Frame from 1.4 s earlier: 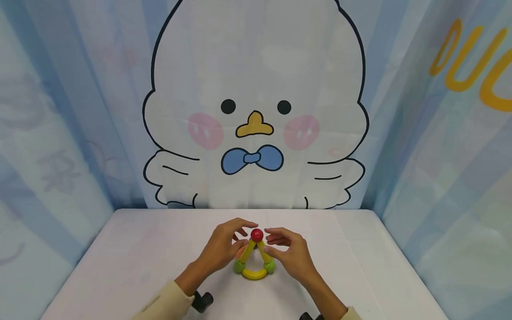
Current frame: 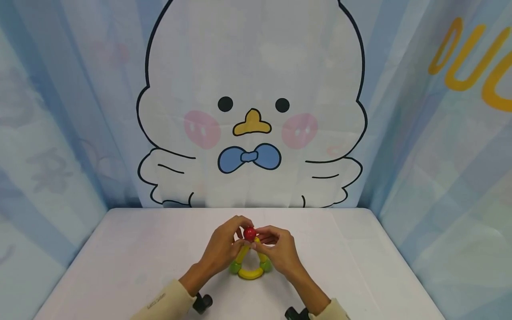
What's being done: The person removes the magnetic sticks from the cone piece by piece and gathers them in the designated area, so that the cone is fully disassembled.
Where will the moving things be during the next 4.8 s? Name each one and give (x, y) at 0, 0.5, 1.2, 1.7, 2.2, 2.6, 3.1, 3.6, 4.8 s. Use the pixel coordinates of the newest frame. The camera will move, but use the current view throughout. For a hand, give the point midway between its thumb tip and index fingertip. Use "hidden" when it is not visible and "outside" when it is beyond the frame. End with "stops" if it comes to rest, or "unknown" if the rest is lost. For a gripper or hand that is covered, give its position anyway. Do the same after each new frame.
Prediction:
red magnetic ball: (250, 234) (237, 229) (201, 233) (181, 231) stops
left hand: (253, 233) (241, 230) (204, 232) (185, 232) (181, 234) (181, 234) (185, 230) (230, 237) (248, 242)

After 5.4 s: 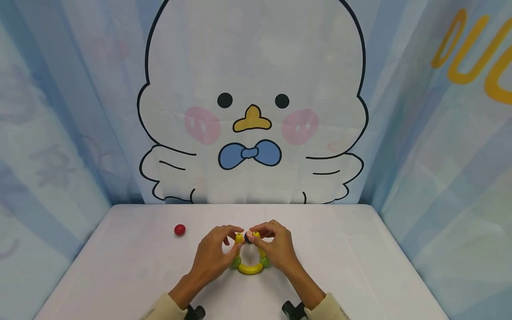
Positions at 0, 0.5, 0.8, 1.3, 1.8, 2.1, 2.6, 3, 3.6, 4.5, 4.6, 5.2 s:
straight yellow magnetic stick: (238, 244) (231, 249) (223, 251) (217, 256) stops
straight yellow magnetic stick: (262, 248) (262, 248) (263, 248) (263, 248) (264, 249) (264, 249) (264, 248) (265, 248) (265, 248) (272, 246) (275, 245) (286, 252)
straight pink magnetic stick: (250, 236) (250, 236) (250, 236) (251, 235) (251, 236) (250, 236) (251, 235) (250, 239) (250, 251) stops
left hand: (244, 237) (230, 240) (218, 246) (206, 257) (208, 261) (227, 247) (253, 231) (254, 238) (251, 260) stops
right hand: (251, 232) (251, 232) (252, 232) (252, 232) (252, 232) (252, 233) (253, 232) (255, 233) (258, 234) (271, 236) (277, 237) (295, 248)

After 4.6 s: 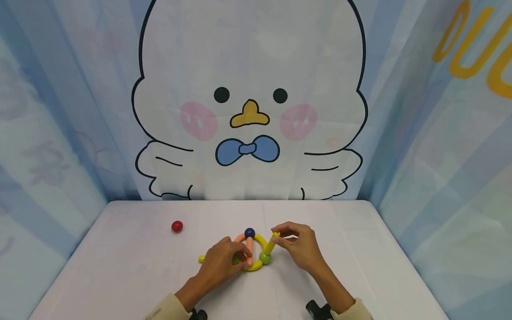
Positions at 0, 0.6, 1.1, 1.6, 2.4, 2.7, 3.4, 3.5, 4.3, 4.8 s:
straight yellow magnetic stick: (202, 259) (202, 259) (202, 259) (202, 259) (213, 260) (213, 261) (213, 261) (211, 261) (181, 270) (159, 280)
straight yellow magnetic stick: (272, 243) (279, 250) (279, 257) (283, 258) stops
left hand: (252, 260) (251, 260) (251, 259) (241, 254) (221, 258) (222, 261) (221, 262) (219, 263) (187, 270) (166, 279)
right hand: (274, 234) (293, 245) (295, 258) (287, 254) (246, 252) (237, 256) stops

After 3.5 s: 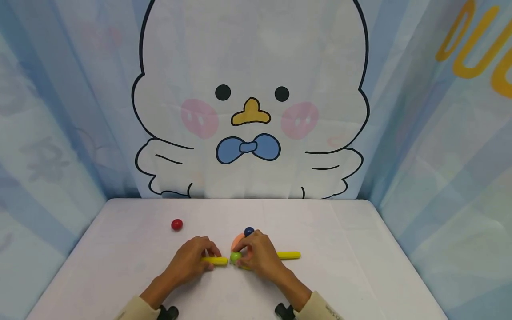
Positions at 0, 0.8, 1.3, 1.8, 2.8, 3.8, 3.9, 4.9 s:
straight yellow magnetic stick: (213, 260) (183, 269) (160, 280) (149, 287) hidden (150, 286) stops
left hand: (219, 261) (187, 269) (166, 278) (155, 284) (186, 273) (246, 256) (248, 256) (242, 250)
right hand: (236, 255) (237, 256) (237, 256) (237, 256) (241, 246) (251, 228) stops

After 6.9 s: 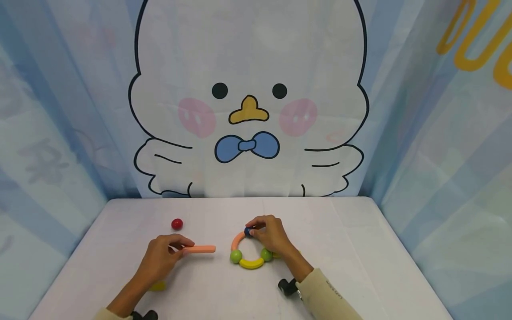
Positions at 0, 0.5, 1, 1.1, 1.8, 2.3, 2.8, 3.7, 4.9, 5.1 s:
straight yellow magnetic stick: (276, 256) (276, 256) (276, 256) (276, 256) (276, 256) (276, 256) (276, 256) (286, 254) (303, 254) (310, 253)
straight pink magnetic stick: (199, 249) (173, 256) (157, 263) (155, 263) (150, 265) stops
left hand: (194, 248) (167, 254) (153, 258) (151, 258) (148, 258) (186, 249) (230, 247) (270, 253) stops
right hand: (250, 228) (250, 228) (251, 228) (251, 228) (250, 228) (251, 227) (265, 232) (283, 252) (299, 252) (306, 250)

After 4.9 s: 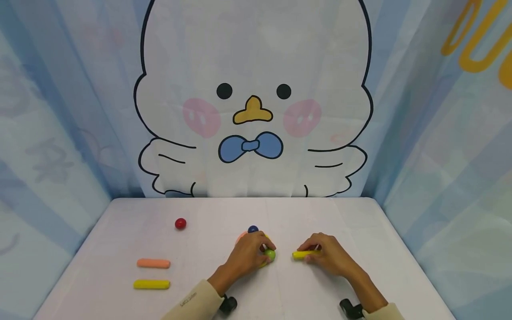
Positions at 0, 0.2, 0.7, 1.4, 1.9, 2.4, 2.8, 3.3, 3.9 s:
straight yellow magnetic stick: (306, 254) (313, 253) (325, 254) stops
left hand: (274, 254) (274, 254) (275, 253) (259, 250) (247, 255) (248, 256) (249, 257) (244, 254) (238, 248)
right hand: (302, 252) (309, 251) (321, 251) (303, 247) (273, 253) (256, 261) (255, 264) (261, 265) (271, 256)

